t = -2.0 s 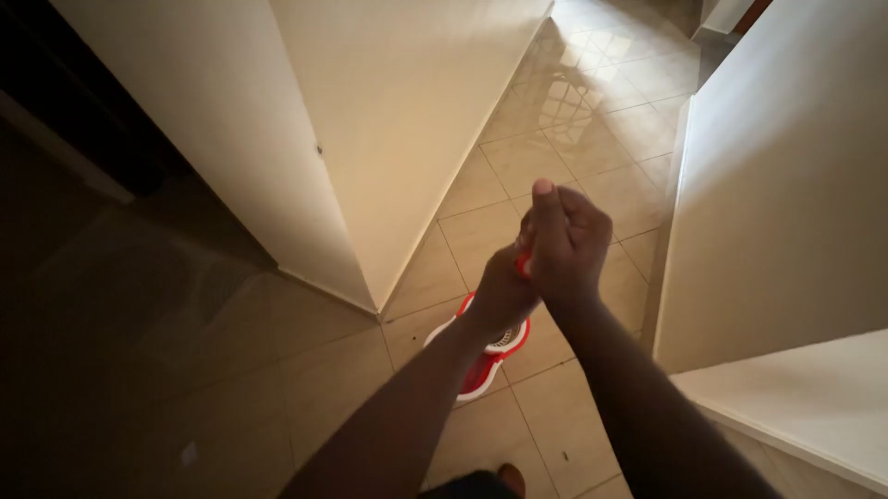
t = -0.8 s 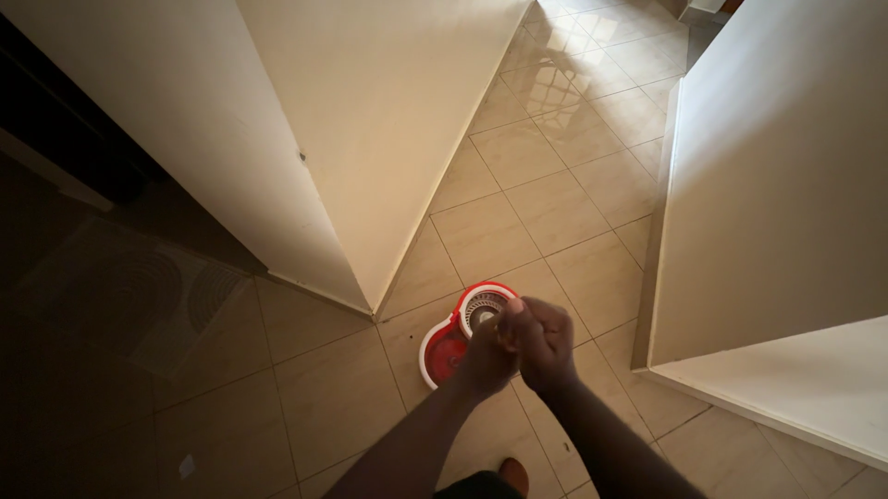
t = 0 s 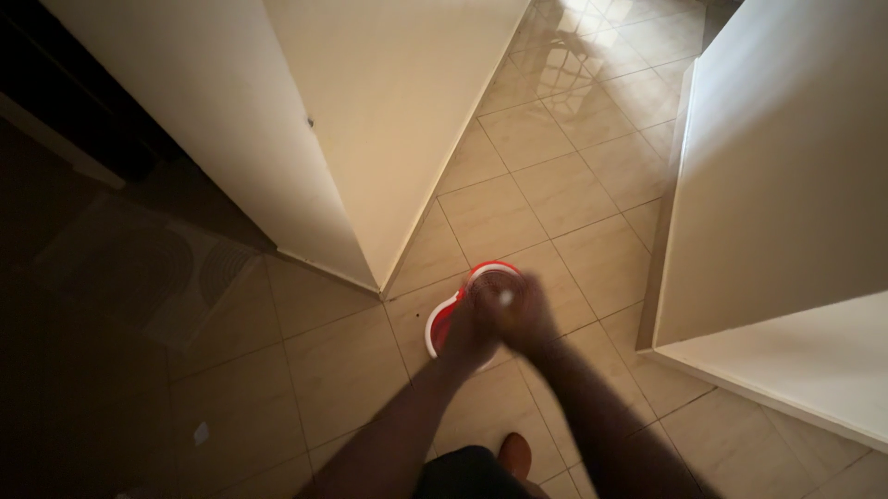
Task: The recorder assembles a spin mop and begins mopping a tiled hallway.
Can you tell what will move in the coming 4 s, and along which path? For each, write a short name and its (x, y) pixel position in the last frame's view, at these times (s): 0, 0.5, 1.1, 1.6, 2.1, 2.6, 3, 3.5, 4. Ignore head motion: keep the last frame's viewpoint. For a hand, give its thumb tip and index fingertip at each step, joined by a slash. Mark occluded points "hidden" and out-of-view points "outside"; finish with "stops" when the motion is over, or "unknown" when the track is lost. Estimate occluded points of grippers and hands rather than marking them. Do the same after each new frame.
red and white spin mop: (499, 302) (538, 241) (548, 271) (537, 298) (525, 349) (498, 382) (493, 384) (545, 321) (533, 351)
left hand: (510, 308)/(509, 293) (569, 238)/(558, 229) (570, 272)/(568, 260) (559, 299)/(550, 292) (537, 347)/(532, 340) (508, 381)/(509, 369) (472, 359)/(494, 358) (580, 321)/(573, 302) (571, 363)/(551, 288)
right hand: (476, 283)/(474, 293) (521, 163)/(533, 220) (545, 208)/(547, 253) (540, 243)/(541, 283) (515, 322)/(514, 354) (473, 376)/(478, 396) (468, 372)/(472, 389) (551, 258)/(547, 303) (520, 278)/(501, 329)

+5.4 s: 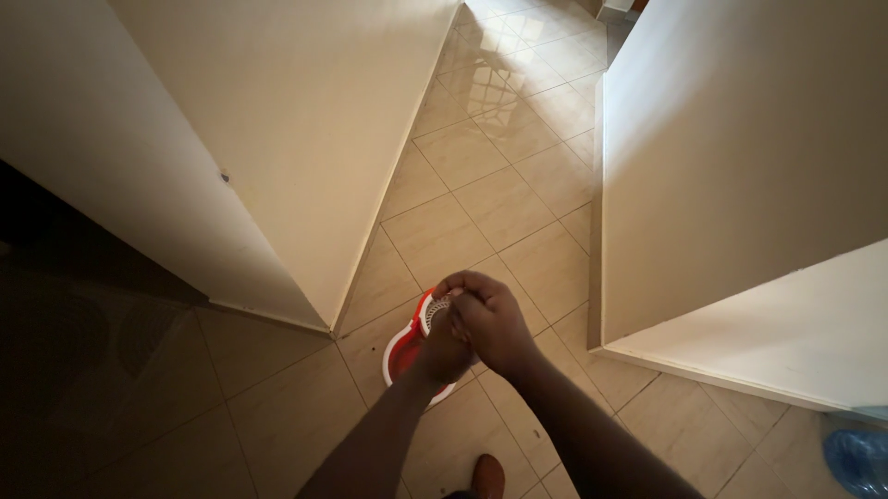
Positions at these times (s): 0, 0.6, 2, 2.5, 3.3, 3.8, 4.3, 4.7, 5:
red and white spin mop: (458, 330) (444, 341) (454, 281) (448, 285) (435, 340) (432, 357) (458, 273) (459, 281) (457, 284)
left hand: (485, 335)/(480, 321) (477, 350)/(474, 338) (498, 275)/(489, 241) (482, 293)/(476, 255) (470, 331)/(468, 308) (453, 346)/(461, 329) (490, 289)/(484, 274) (497, 296)/(504, 266) (489, 285)/(488, 258)
right hand: (456, 293)/(441, 298) (442, 327)/(430, 330) (400, 234)/(412, 228) (408, 276)/(421, 257) (418, 337)/(418, 328) (416, 358)/(411, 343) (438, 253)/(431, 234) (427, 268)/(445, 249) (425, 279)/(438, 260)

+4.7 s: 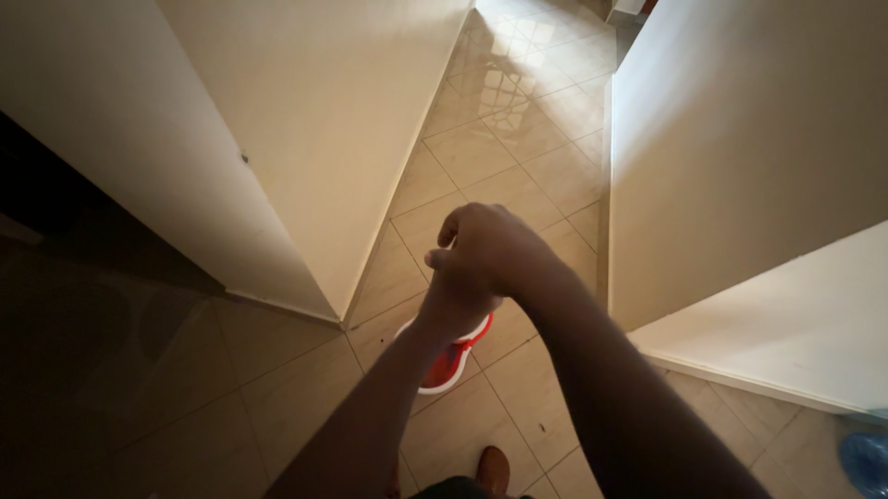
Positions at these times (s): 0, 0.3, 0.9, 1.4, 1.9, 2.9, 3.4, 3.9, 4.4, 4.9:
red and white spin mop: (462, 270) (460, 273) (451, 292) (443, 336) (445, 375) (468, 294) (466, 302) (491, 316) (497, 309) (489, 302)
left hand: (500, 286)/(506, 256) (493, 276)/(491, 249) (480, 293)/(480, 261) (480, 337)/(475, 313) (463, 358)/(476, 341) (499, 308)/(502, 286) (517, 304)/(509, 271) (534, 298)/(525, 255) (544, 292)/(529, 238) (524, 320)/(520, 272)
right hand: (429, 255)/(447, 238) (428, 267)/(441, 250) (417, 291)/(426, 275) (419, 338)/(420, 325) (425, 383)/(431, 370) (441, 286)/(442, 265) (417, 291)/(423, 266) (414, 265)/(422, 237) (417, 254)/(419, 227) (430, 252)/(437, 226)

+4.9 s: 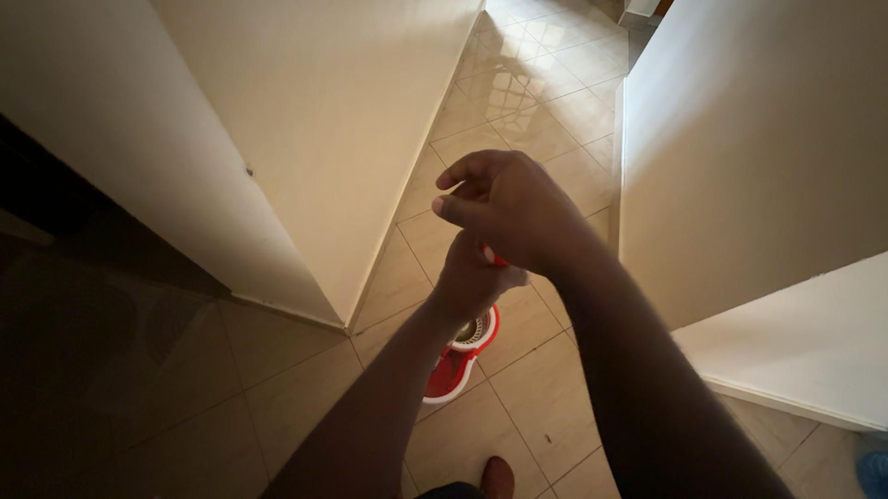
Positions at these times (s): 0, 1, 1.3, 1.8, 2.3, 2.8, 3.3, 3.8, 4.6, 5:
red and white spin mop: (493, 258) (470, 281) (468, 306) (456, 345) (451, 341) (483, 262) (488, 283) (475, 300) (464, 357) (461, 382)
left hand: (524, 279)/(521, 236) (505, 291)/(494, 249) (493, 317)/(488, 284) (484, 359)/(481, 334) (482, 343)/(477, 328) (521, 256)/(515, 249) (528, 278)/(512, 231) (509, 313)/(499, 276) (495, 364)/(495, 334) (498, 370)/(496, 341)
right hand: (439, 205)/(447, 187) (443, 269)/(445, 251) (448, 296)/(448, 283) (444, 347)/(442, 334) (446, 340)/(430, 332) (452, 221)/(440, 190) (451, 254)/(455, 237) (451, 289)/(447, 270) (451, 354)/(439, 340) (448, 374)/(438, 365)

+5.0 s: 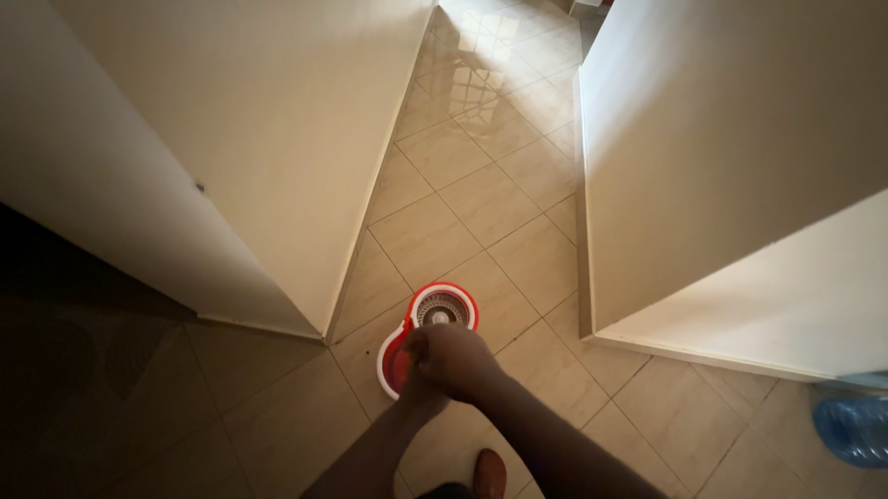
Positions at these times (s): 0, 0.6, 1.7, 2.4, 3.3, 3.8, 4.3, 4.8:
red and white spin mop: (433, 367) (467, 258) (461, 258) (418, 322) (448, 296) (467, 245) (527, 182) (505, 187)
left hand: (469, 352)/(466, 325) (497, 261)/(497, 235) (491, 249)/(478, 232) (458, 314)/(457, 303) (476, 294)/(470, 280) (523, 167)/(502, 164) (566, 170)/(539, 153) (500, 235)/(485, 210)
right hand: (418, 359)/(408, 352) (442, 212)/(434, 202) (432, 235)/(430, 222) (401, 314)/(399, 302) (427, 285)/(424, 271) (485, 253)/(470, 220) (515, 175)/(496, 168) (501, 149)/(513, 152)

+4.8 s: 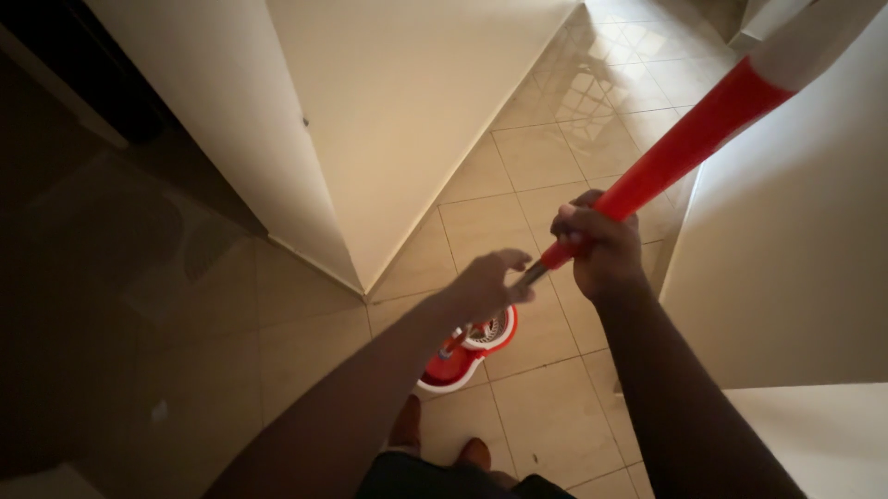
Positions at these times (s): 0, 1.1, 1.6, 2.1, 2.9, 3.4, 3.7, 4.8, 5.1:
red and white spin mop: (558, 255) (582, 142) (563, 151) (542, 173) (540, 180) (521, 184) (513, 190) (534, 220) (520, 259)
left hand: (533, 297)/(529, 261) (612, 183)/(571, 192) (592, 171)/(576, 170) (567, 195)/(550, 191) (571, 205)/(559, 202) (559, 199)/(546, 200) (557, 217)/(544, 207) (571, 223)/(556, 215) (550, 261)/(543, 247)
right hand: (572, 212)/(583, 220) outside/(667, 24) (569, 62)/(584, 88) (534, 117)/(540, 122) (546, 94)/(572, 85) (522, 96)/(543, 56) (535, 36)/(526, 69) (551, 147)/(554, 168) (526, 209)/(527, 229)

